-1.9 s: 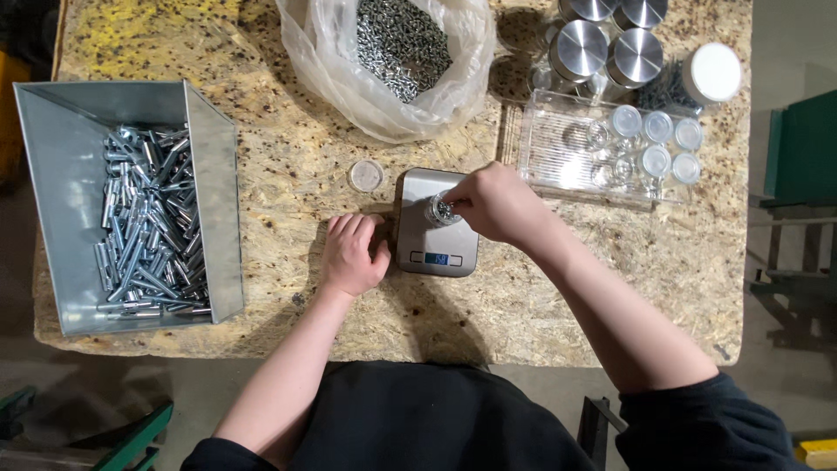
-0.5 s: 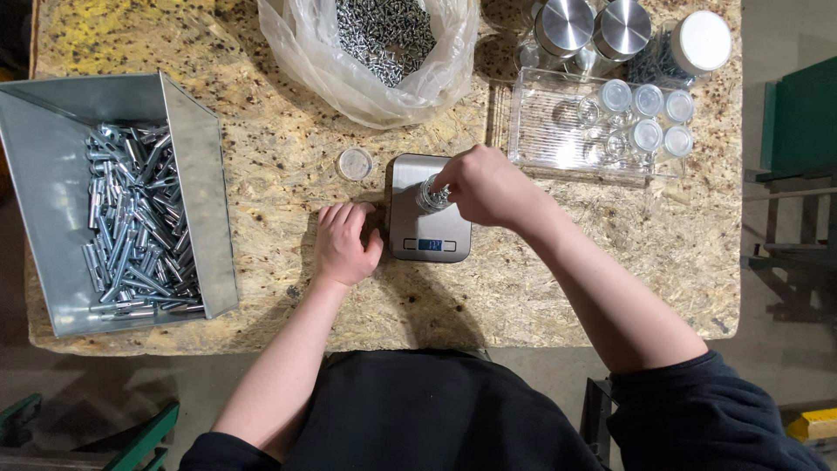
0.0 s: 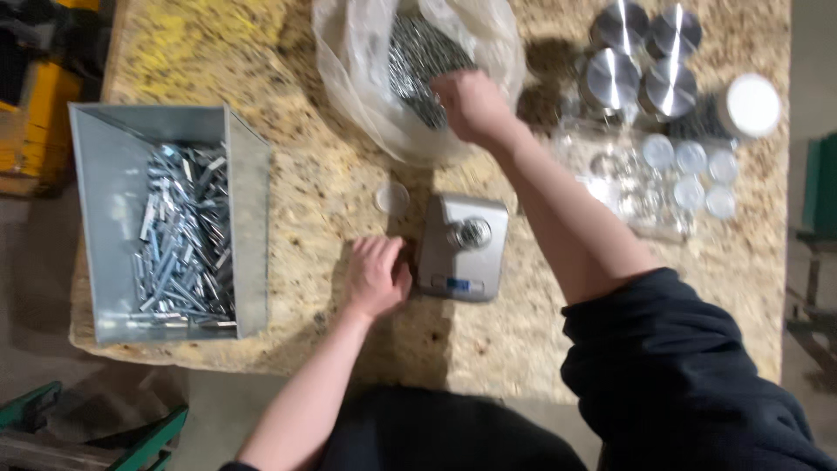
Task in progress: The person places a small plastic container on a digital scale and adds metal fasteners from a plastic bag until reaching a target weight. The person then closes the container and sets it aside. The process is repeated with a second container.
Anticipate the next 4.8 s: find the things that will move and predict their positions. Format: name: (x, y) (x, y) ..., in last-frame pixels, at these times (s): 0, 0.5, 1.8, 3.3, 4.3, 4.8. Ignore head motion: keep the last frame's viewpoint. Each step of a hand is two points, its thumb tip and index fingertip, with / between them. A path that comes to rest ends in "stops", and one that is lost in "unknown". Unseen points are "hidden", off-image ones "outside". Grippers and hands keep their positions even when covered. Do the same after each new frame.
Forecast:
right hand: (444, 82)/(425, 81) (437, 117)/(409, 118) (474, 239)/(467, 235) (467, 249)/(469, 243) (429, 112)/(419, 127) (445, 114)/(435, 128)

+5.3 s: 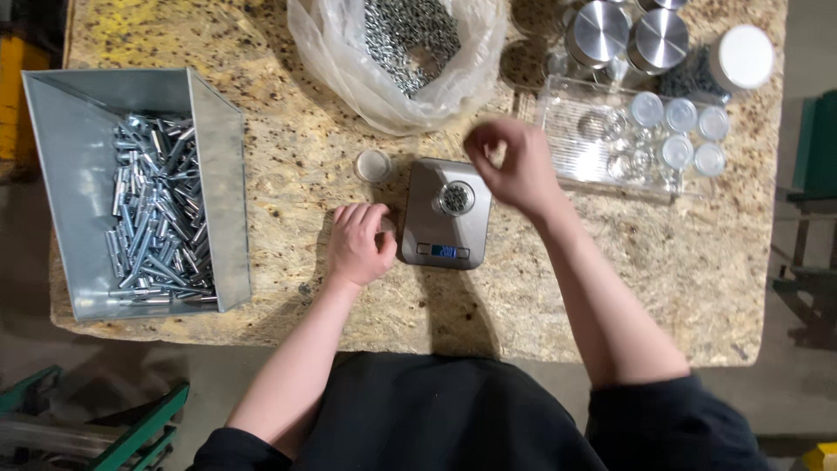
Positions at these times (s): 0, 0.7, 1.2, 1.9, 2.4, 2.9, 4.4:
round translucent lid: (373, 165) (373, 165) (373, 165) (382, 171) (458, 199) (463, 198) hidden
left hand: (390, 235)/(389, 213) (390, 238)/(390, 218) (389, 237)/(391, 218) (392, 183)/(389, 158) (465, 209)/(451, 192) (470, 218)/(458, 208) (458, 216)/(480, 201)
right hand: (458, 145)/(465, 147) (497, 211)/(494, 203) (493, 236)/(492, 218) (479, 230)/(482, 198) (450, 218)/(466, 180) (454, 218)/(458, 183) (458, 213)/(467, 200)

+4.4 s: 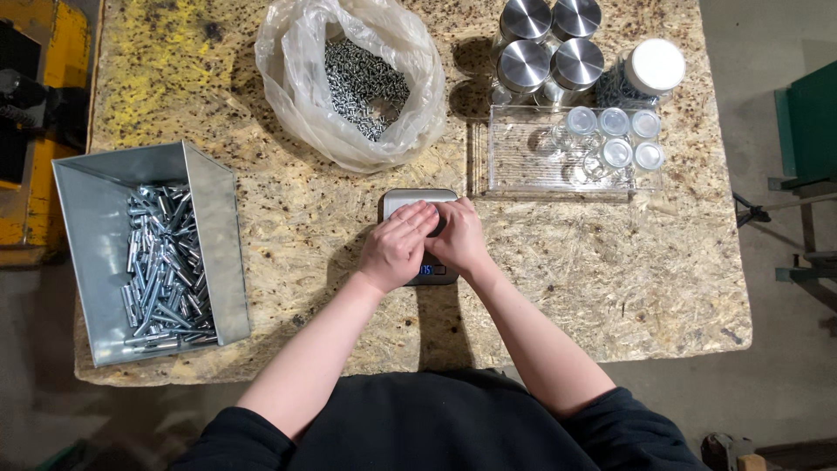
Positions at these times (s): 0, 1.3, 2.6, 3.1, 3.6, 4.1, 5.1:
small clear jar: (605, 160) (605, 160) (614, 159) (617, 157) (450, 239) (415, 273) (425, 277)
round translucent lid: (616, 153) (616, 153) (624, 152) (621, 149) (451, 230) (409, 268) (417, 260)
left hand: (422, 234)/(438, 217) (304, 192)/(283, 178) (373, 262)/(380, 258) (373, 264)/(375, 255) (457, 259)/(457, 207) (429, 289)/(423, 255) (422, 276)/(409, 267)
right hand: (426, 232)/(432, 220) (399, 252)/(397, 216) (617, 175)/(651, 141) (603, 170)/(635, 142) (442, 255)/(461, 207) (414, 290)/(421, 260) (417, 280)/(412, 267)

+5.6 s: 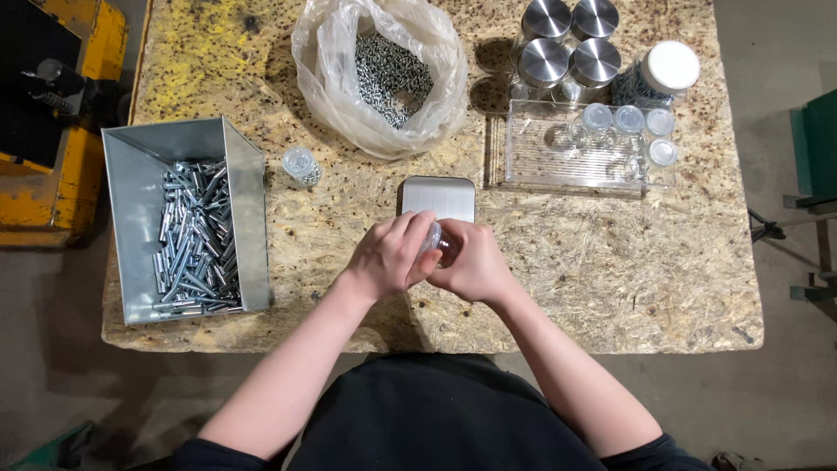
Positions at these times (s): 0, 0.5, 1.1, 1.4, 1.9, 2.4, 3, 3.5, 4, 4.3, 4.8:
small clear jar: (442, 245) (441, 249) (446, 222) (443, 214) (444, 212) (438, 208) stops
round translucent lid: (432, 237) (432, 236) (370, 202) (363, 219) (372, 221) (372, 220) (367, 208) stops
left hand: (436, 253)/(432, 227) (429, 250)/(434, 226) (379, 203)/(374, 185) (371, 233)/(353, 204) (383, 231)/(366, 203) (383, 230)/(368, 204) (403, 267)/(413, 260) (393, 258)/(400, 250) (373, 243)/(370, 216) (374, 246)/(367, 222) (369, 240)/(365, 215)
right hand: (433, 253)/(432, 249) (428, 253)/(434, 261) (430, 243)/(437, 208) (431, 234)/(442, 199) (428, 233)/(441, 198) (447, 239)/(465, 184) (483, 269)/(486, 247) (486, 265)/(487, 240) (427, 137)/(422, 120) (397, 92)/(382, 67) (395, 82)/(386, 76)

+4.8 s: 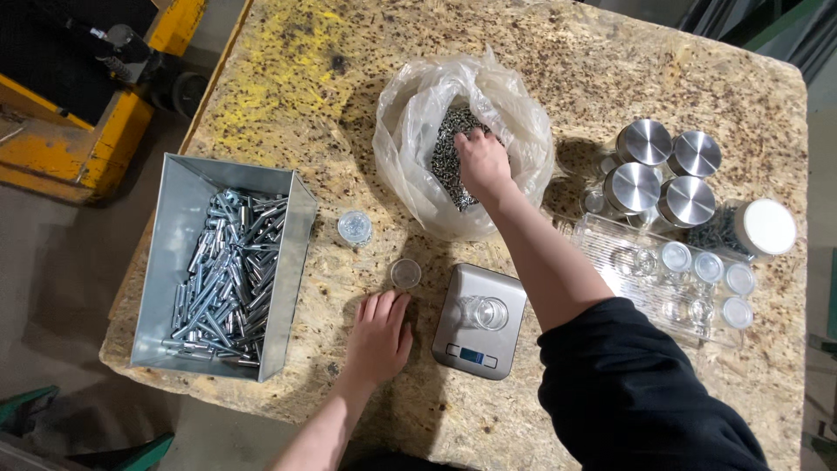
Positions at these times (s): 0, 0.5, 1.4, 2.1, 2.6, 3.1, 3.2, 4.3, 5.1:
pinch of small metal fasteners: hidden hidden (480, 170) (488, 181) (506, 305) (488, 307) stops
left hand: (407, 327)/(409, 299) (408, 327)/(408, 299) (408, 326)/(405, 297) (409, 329)/(408, 296) (443, 328)/(446, 301) (488, 331)/(484, 304) (487, 330)/(484, 305) (460, 320)/(460, 295) (431, 309)/(435, 288)
right hand: (472, 161)/(463, 153) (468, 176)/(462, 172) (474, 180)/(471, 168) (487, 187)/(474, 186) (500, 316)/(496, 310) (492, 315)/(492, 318) (490, 315)/(489, 315) (503, 329)/(490, 320) (463, 198)/(455, 169)

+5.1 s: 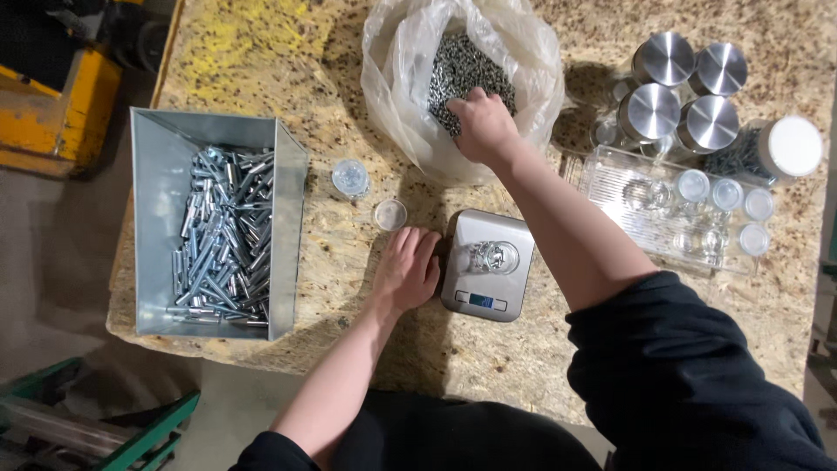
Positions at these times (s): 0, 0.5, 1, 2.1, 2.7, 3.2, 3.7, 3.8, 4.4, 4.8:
left hand: (434, 262)/(437, 240) (412, 256)/(421, 234) (414, 254)/(429, 233) (436, 266)/(444, 242) stops
right hand: (461, 142)/(450, 111) (471, 134)/(468, 147) (484, 129)/(478, 149) (500, 263)/(494, 262) (493, 268)/(497, 271) (481, 152)/(473, 140) (452, 121)/(438, 91) (455, 115)/(437, 102) (458, 129)/(456, 127) (482, 144)/(479, 132)

